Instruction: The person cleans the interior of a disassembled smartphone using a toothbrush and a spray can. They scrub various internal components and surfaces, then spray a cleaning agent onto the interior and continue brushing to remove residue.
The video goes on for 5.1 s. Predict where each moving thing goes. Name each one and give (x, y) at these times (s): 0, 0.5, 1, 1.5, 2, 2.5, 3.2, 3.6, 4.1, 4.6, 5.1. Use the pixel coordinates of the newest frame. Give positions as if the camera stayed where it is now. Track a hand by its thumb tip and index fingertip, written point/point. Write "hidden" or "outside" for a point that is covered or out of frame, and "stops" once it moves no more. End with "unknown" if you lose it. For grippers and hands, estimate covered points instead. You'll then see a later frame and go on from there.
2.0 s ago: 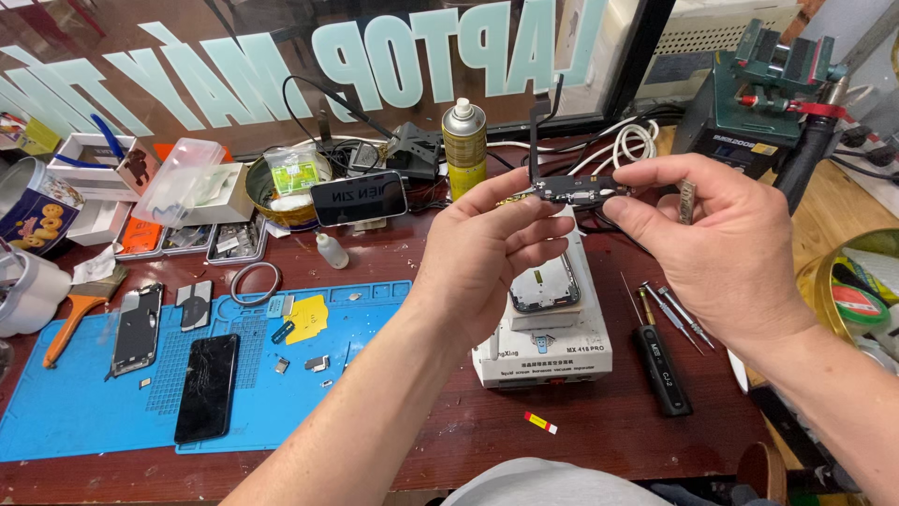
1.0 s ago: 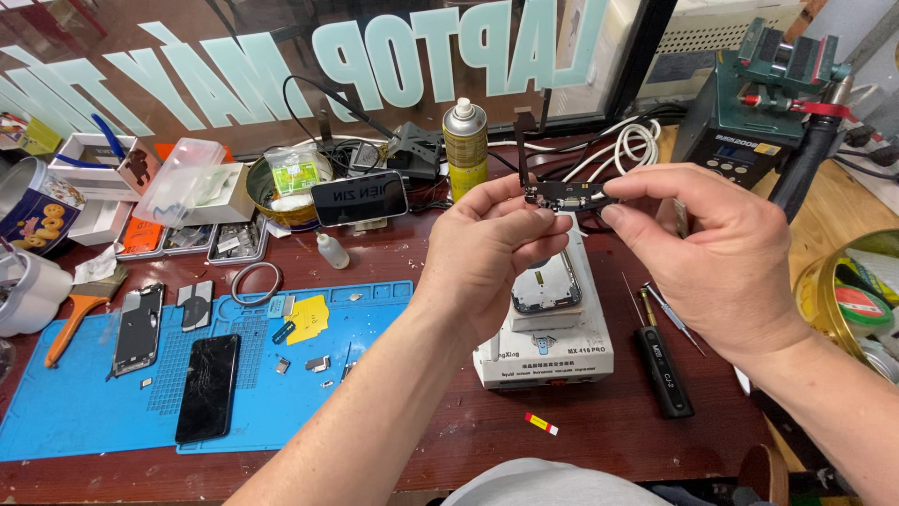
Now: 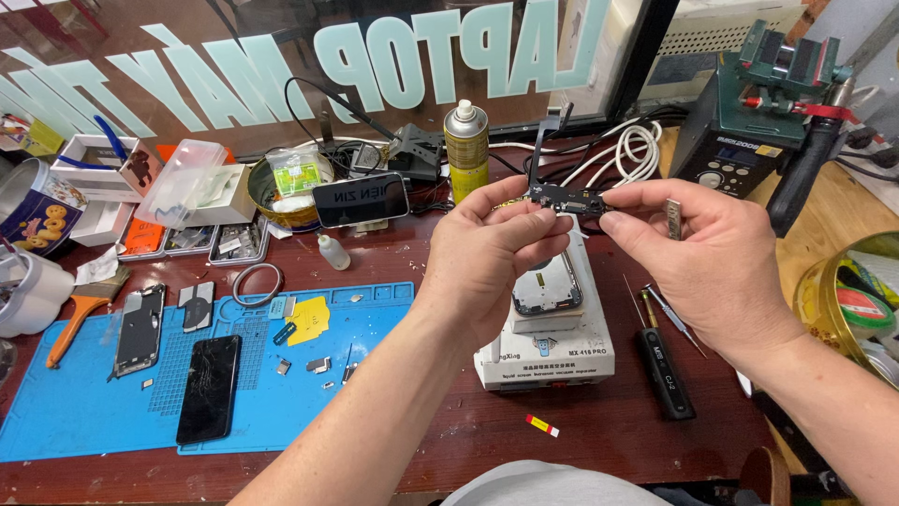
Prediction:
black charging port flex cable: (565, 200) (558, 209) (559, 208) (561, 207) (573, 203) (584, 199) (592, 195) (588, 197) (582, 204) (576, 198) (576, 196)
flat metal pry tool: (674, 219) (668, 226) (666, 228) (664, 226) (674, 216) (687, 237) (671, 269) (668, 271) (668, 260) (667, 257) (671, 250)
left hand: (546, 213)/(525, 181) (539, 224)/(534, 195) (528, 211)/(533, 195) (522, 208)/(521, 183) (529, 198)/(543, 202) (541, 195)/(552, 205) (549, 193)/(541, 226) (546, 195)/(544, 221) (540, 206)/(548, 192) (538, 211)/(508, 163) (544, 209)/(535, 177)
right hand: (613, 225)/(608, 201) (605, 228)/(601, 199) (604, 231)/(600, 205) (608, 223)/(603, 201) (621, 207)/(613, 199) (648, 189)/(634, 201) (663, 173)/(648, 192) (657, 175)/(645, 192) (644, 192)/(618, 192) (629, 208)/(614, 181) (623, 216)/(615, 181)

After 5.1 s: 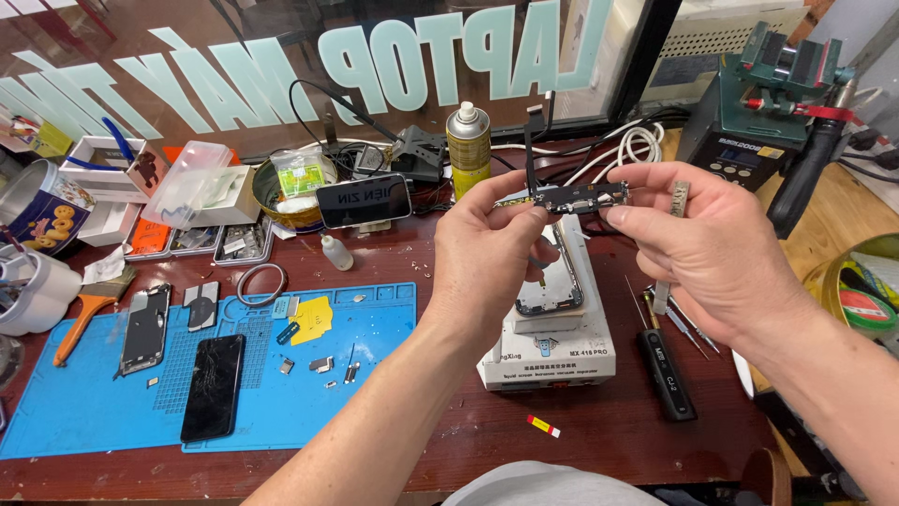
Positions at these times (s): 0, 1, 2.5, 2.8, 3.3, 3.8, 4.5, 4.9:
flat metal pry tool: (670, 250) (682, 211) (684, 240) (682, 243) (676, 260) (672, 278) stops
left hand: (543, 209)/(535, 178) (546, 206)/(539, 173) (544, 208)/(532, 176) (541, 206)/(528, 163) (550, 190)/(558, 199) (546, 195)/(552, 205) stops
right hand: (622, 217)/(614, 182) (616, 219)/(626, 197) (647, 200)/(637, 157) (642, 202)/(626, 177) (658, 179)/(654, 194) (654, 178)/(654, 199) (648, 177)/(640, 197) (651, 179)/(641, 197)

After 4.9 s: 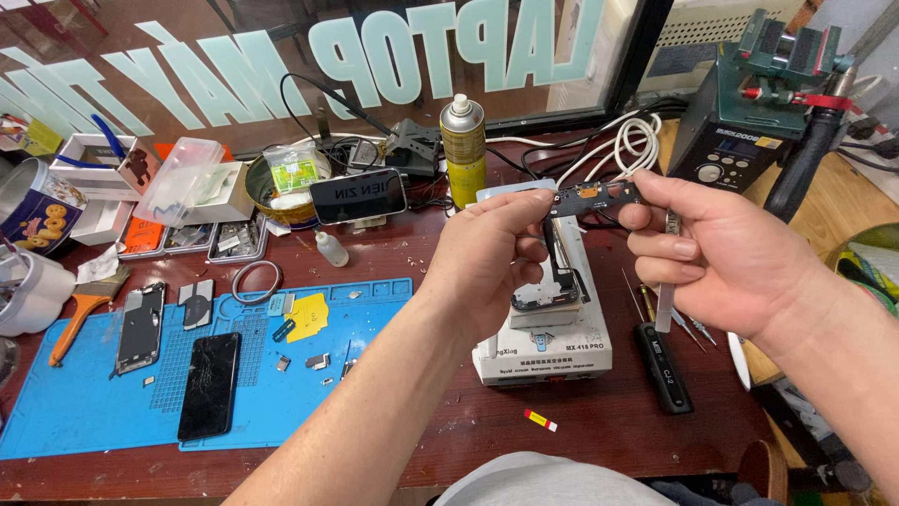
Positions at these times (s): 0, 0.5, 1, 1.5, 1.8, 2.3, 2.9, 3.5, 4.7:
black charging port flex cable: (589, 198) (591, 195) (589, 200) (588, 200) (592, 199) (569, 195) (415, 266) (235, 346) (141, 412)
flat metal pry tool: (667, 274) (680, 267) (678, 277) (673, 279) (675, 278) (650, 271) (500, 264) (376, 257) (558, 192)
left hand: (548, 194)/(548, 208) (551, 199)/(559, 196) (544, 197)/(560, 193) (536, 211)/(547, 193) (541, 218)/(539, 198) (526, 227)/(518, 200) (412, 273)/(415, 274) (236, 356)/(240, 356) (200, 343)/(202, 348)
right hand: (649, 176)/(639, 194) (656, 174)/(649, 196) (652, 182)/(651, 205) (651, 186)/(647, 207) (655, 184)/(651, 206) (629, 174)/(628, 194) (447, 290)/(439, 276) (343, 283)/(348, 269) (561, 160)/(544, 179)

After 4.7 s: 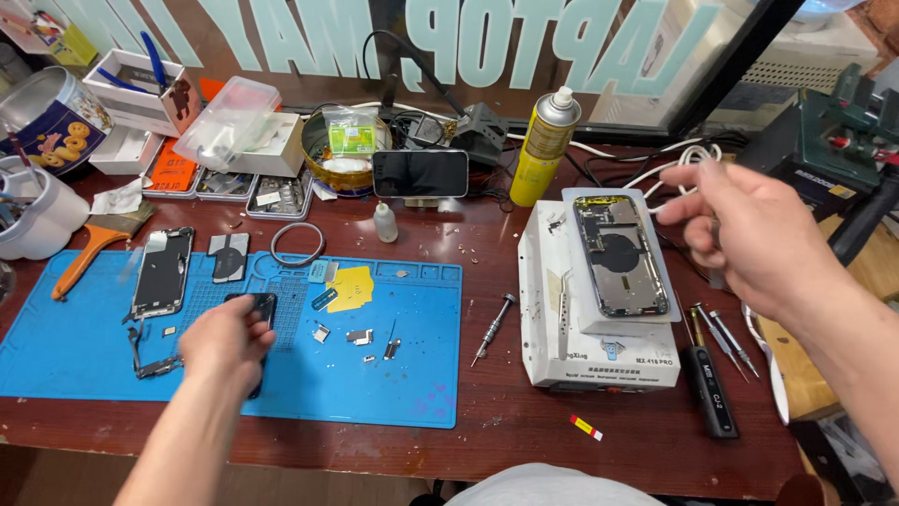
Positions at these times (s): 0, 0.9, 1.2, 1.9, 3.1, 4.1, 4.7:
open smartphone housing: (618, 254) (673, 246) (667, 248) (734, 202) (687, 198) outside outside
flat metal pry tool: (687, 197) (698, 253) (684, 253) (753, 231) (693, 230) (841, 297) (896, 300)
left hand: (246, 298)/(247, 304) (609, 285)/(597, 274) (607, 289)/(594, 275) (659, 245)/(651, 233) (660, 213)/(690, 217) (657, 205)/(740, 211) (630, 179)/(786, 201)
right hand: (705, 165)/(669, 182) (668, 275)/(671, 272) (662, 276)/(666, 274) (711, 228)/(693, 227) (672, 262)/(679, 234) (890, 188)/(749, 171) outside/(807, 127)

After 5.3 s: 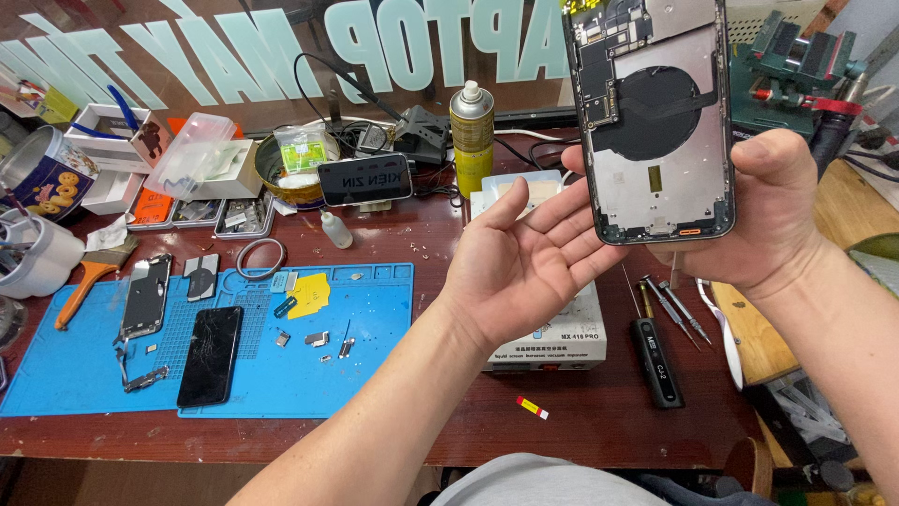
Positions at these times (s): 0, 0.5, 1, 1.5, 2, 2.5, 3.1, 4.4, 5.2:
open smartphone housing: (652, 115) (635, 160) (577, 233) (528, 231) (520, 243) stops
flat metal pry tool: (676, 270) (650, 276) (670, 323) (668, 269) (625, 224) (612, 235) (610, 236) (612, 234) (618, 238)
left hand: (514, 179)/(602, 181) (518, 210)/(581, 215) (476, 225)/(511, 217) (441, 222)/(470, 217) (444, 231)/(472, 226) (450, 220)/(474, 217) (455, 221)/(478, 217) (451, 233)/(473, 228) (453, 233)/(473, 227)
right hand: (733, 144)/(601, 110) (690, 128)/(595, 149) (622, 183)/(568, 224) (642, 216)/(623, 237) (640, 188)/(622, 222) (618, 203)/(610, 234) (610, 206)/(605, 236) (611, 203)/(606, 233) (619, 207)/(615, 236)

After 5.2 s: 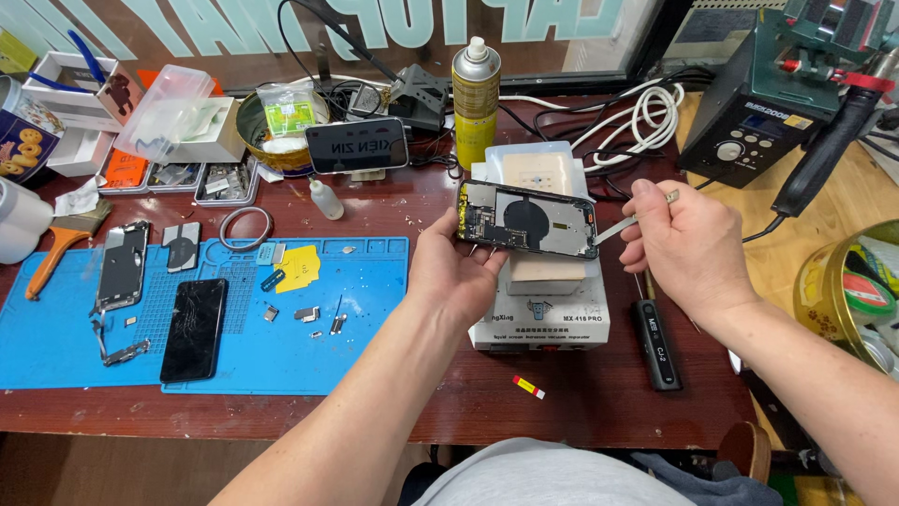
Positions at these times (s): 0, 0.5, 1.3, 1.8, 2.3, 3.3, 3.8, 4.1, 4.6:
flat metal pry tool: (632, 219) (626, 216) (636, 219) (633, 218) (633, 224) (708, 192) (638, 194) (605, 195) (603, 192)
left hand: (453, 209)/(475, 204) (451, 219)/(474, 212) (455, 225)/(471, 226) (482, 223)/(477, 202) (563, 247)/(572, 233) (575, 265)/(585, 243) (485, 226)/(481, 224) (252, 328)/(257, 332) (266, 340)/(265, 341)
right hand: (637, 186)/(628, 217) (630, 183)/(621, 214) (643, 188)/(630, 217) (641, 187)/(627, 217) (642, 191)/(627, 221) (762, 148)/(713, 184) (583, 216)/(587, 192) (582, 216)/(584, 196) (577, 211)/(581, 194)

